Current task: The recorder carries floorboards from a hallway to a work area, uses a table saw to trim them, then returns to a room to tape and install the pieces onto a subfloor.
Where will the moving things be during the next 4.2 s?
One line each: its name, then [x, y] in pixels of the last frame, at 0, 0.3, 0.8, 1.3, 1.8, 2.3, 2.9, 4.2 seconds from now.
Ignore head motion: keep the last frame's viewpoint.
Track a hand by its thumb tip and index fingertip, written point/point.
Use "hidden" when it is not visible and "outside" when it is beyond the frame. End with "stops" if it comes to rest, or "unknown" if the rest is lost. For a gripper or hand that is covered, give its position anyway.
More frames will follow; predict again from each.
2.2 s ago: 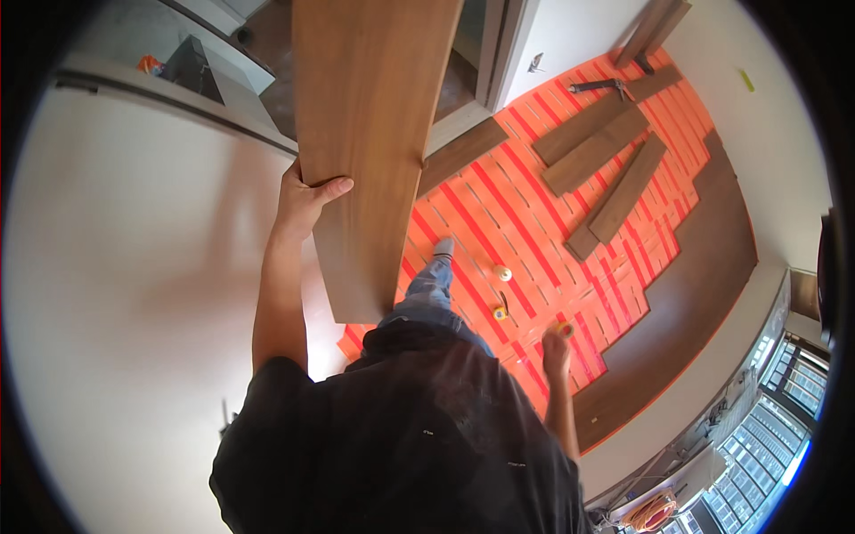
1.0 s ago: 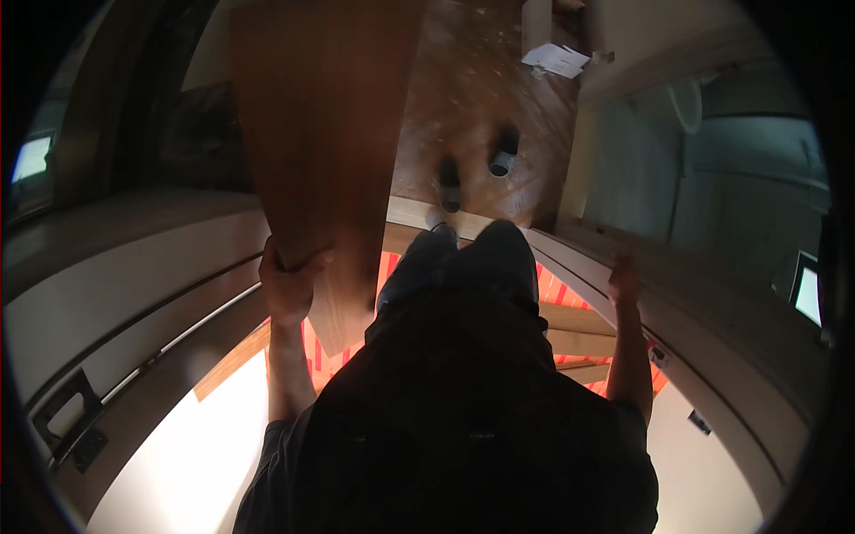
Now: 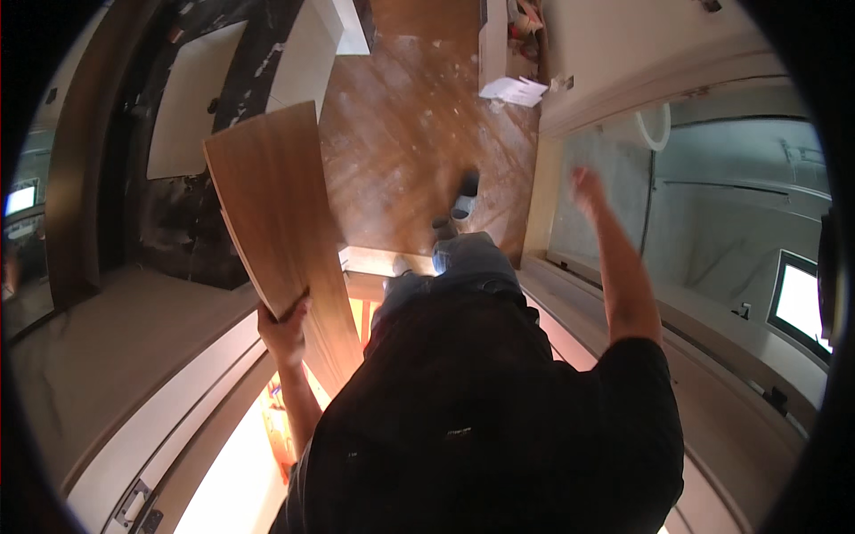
long brown floorboard: [287, 240] [334, 191] [400, 139] [395, 48] outside outside outside hidden
short brown floorboard: hidden hidden hidden [364, 95] [383, 9] hidden hidden hidden
left hand: [313, 283]/[288, 274] [329, 239]/[306, 234] [379, 180]/[352, 174] [377, 121]/[354, 119] [390, 20]/[371, 21] outside outside outside
right hand: [585, 183]/[592, 185] [565, 154]/[579, 137] [558, 271]/[562, 268] [551, 179]/[554, 178] [562, 54]/[565, 58] outside outside outside

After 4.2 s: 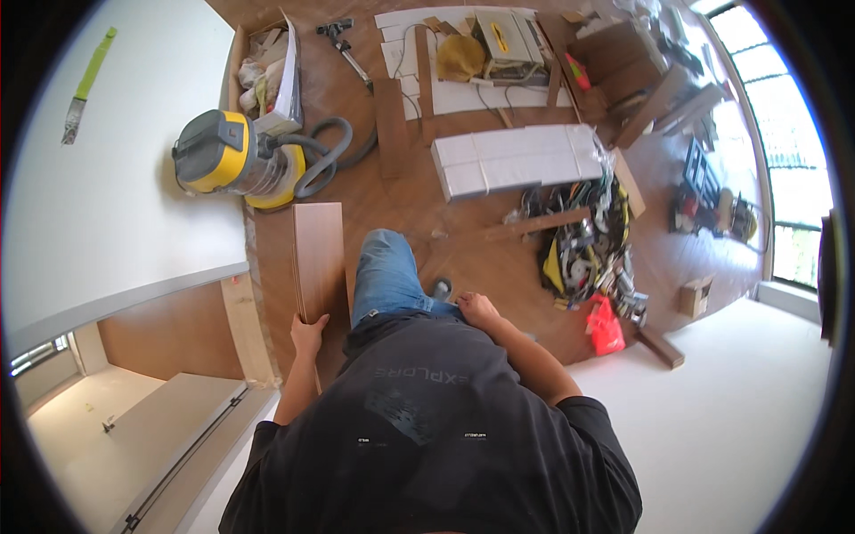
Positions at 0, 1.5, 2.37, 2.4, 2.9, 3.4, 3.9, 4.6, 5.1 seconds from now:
long brown floorboard: [321, 287] [447, 59] [460, 115] [461, 119] [467, 124] [467, 124] [467, 124] hidden hidden
short brown floorboard: hidden hidden hidden hidden hidden [410, 157] [487, 9] [454, 8] [456, 22]
small thin wooden stick: hidden [499, 34] [499, 34] [499, 34] [499, 34] [499, 34] [499, 33] [500, 32] [533, 33]
left hand: [326, 315]/[305, 311] [443, 101]/[428, 110] [455, 146]/[442, 156] [450, 148]/[441, 159] [438, 165]/[443, 168] [413, 163]/[406, 173] [468, 5]/outside [463, 13]/[458, 9] [466, 25]/[464, 25]
right hand: [457, 299]/[458, 302] [523, 8]/[526, 11] [523, 5]/[524, 5] [527, 11]/[529, 11] [564, 28]/[564, 29] [545, 22]/[543, 19] [503, 7]/[498, 4] [508, 41]/[511, 40] [526, 38]/[532, 37]

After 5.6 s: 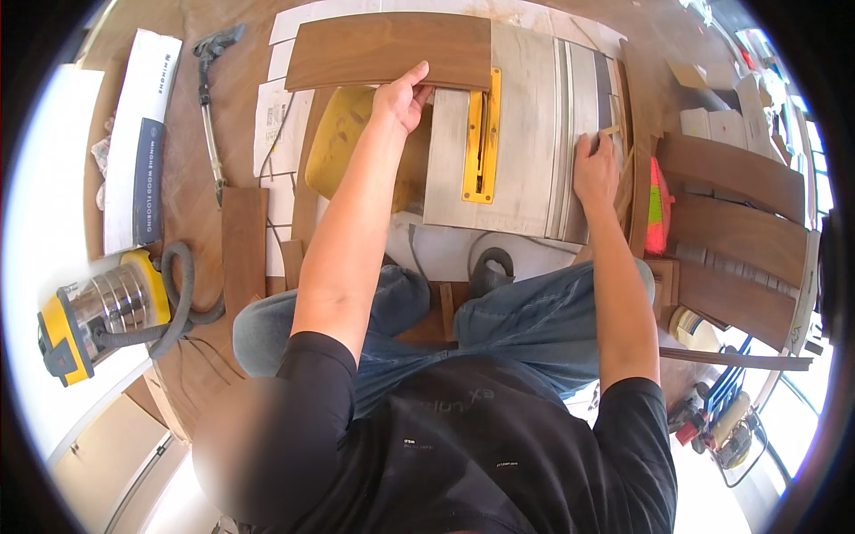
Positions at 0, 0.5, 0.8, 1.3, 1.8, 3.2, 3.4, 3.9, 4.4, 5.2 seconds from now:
short brown floorboard: [391, 51] [392, 57] [391, 57] [392, 62] [394, 68] [388, 97] [388, 102] [385, 118] [383, 127] [389, 149]
left hand: [423, 64]/[419, 59] [424, 69]/[419, 67] [426, 72]/[420, 69] [423, 77]/[418, 74] [423, 87]/[416, 81] [421, 118]/[414, 110] [420, 124]/[415, 117] [419, 141]/[412, 132] [417, 152]/[412, 145] [415, 173]/[409, 161]

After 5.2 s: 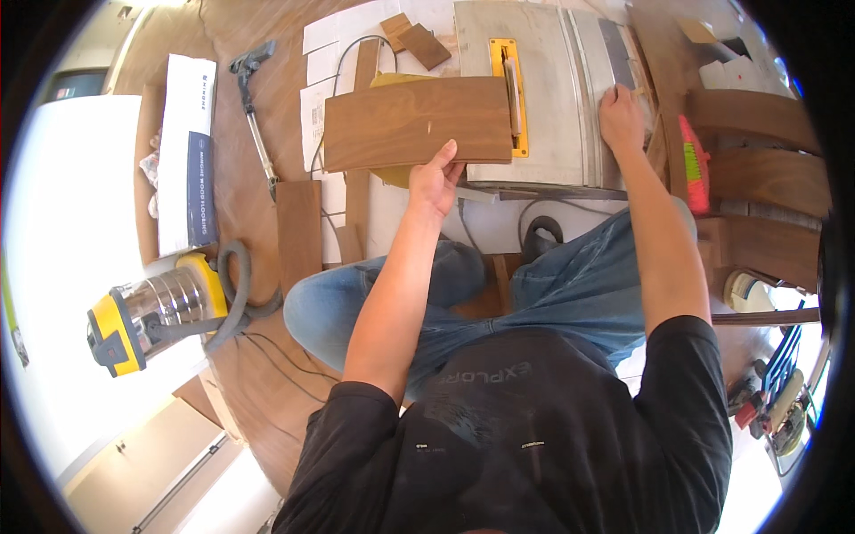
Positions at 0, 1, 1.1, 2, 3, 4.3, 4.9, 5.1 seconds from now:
long brown floorboard: hidden [382, 336] [382, 336] [383, 357] [240, 293] [295, 85] [356, 60] [359, 61]
short brown floorboard: [419, 123] [288, 369] [331, 404] [319, 361] hidden hidden hidden hidden
left hand: [447, 144]/[441, 137] [286, 351]/[288, 350] [316, 389]/[318, 387] [340, 350]/[348, 353] [163, 284]/[176, 266] [221, 135]/[226, 123] [293, 85]/[295, 82] [297, 88]/[297, 84]
right hand: [608, 89]/[614, 89] [619, 87]/[626, 86] [612, 85]/[621, 85] [616, 117]/[618, 114] [566, 150]/[575, 128] [356, 128]/[336, 82] [443, 64]/[449, 36] [446, 63]/[452, 35]

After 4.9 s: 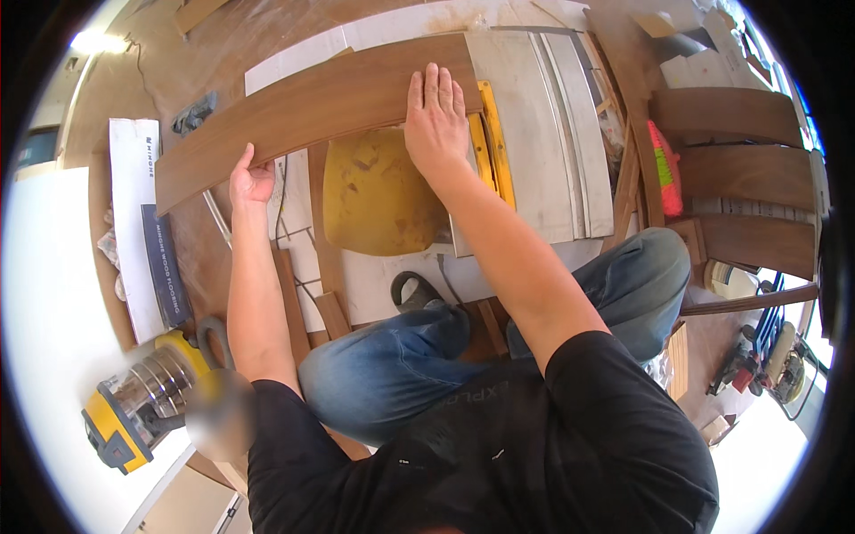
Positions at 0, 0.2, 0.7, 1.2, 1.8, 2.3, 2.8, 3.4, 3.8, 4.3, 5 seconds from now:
left hand: [248, 144]/[249, 139] [252, 147]/[252, 140] [249, 154]/[249, 147] [249, 157]/[247, 150] [247, 157]/[245, 150] [249, 152]/[246, 146] [247, 153]/[245, 146] [248, 156]/[246, 149] [246, 153]/[245, 147] [247, 157]/[245, 150] [249, 164]/[246, 156]

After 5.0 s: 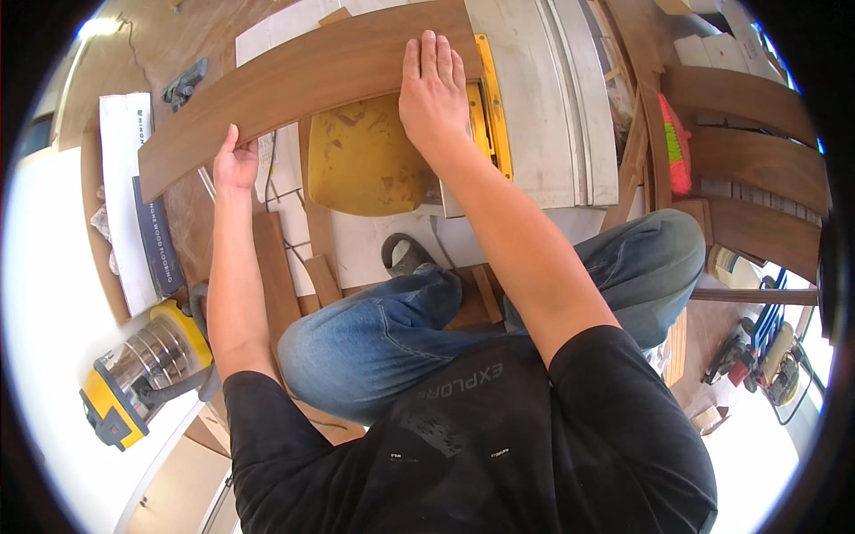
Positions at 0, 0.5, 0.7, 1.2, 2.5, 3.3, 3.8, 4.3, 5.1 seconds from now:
long brown floorboard: [305, 77] [305, 86] [306, 93] [308, 107] [314, 146] [298, 243] [244, 410] [367, 521] [385, 427]
left hand: [233, 127]/[231, 119] [234, 135]/[233, 126] [235, 139]/[233, 130] [239, 152]/[236, 143] [242, 190]/[243, 178] [228, 329]/[228, 310] [281, 497]/[271, 487] outside [412, 452]/[405, 439]
right hand: [414, 79]/[418, 41] [419, 91]/[421, 51] [418, 97]/[421, 57] [425, 115]/[425, 74] [430, 164]/[432, 124] outside outside outside outside

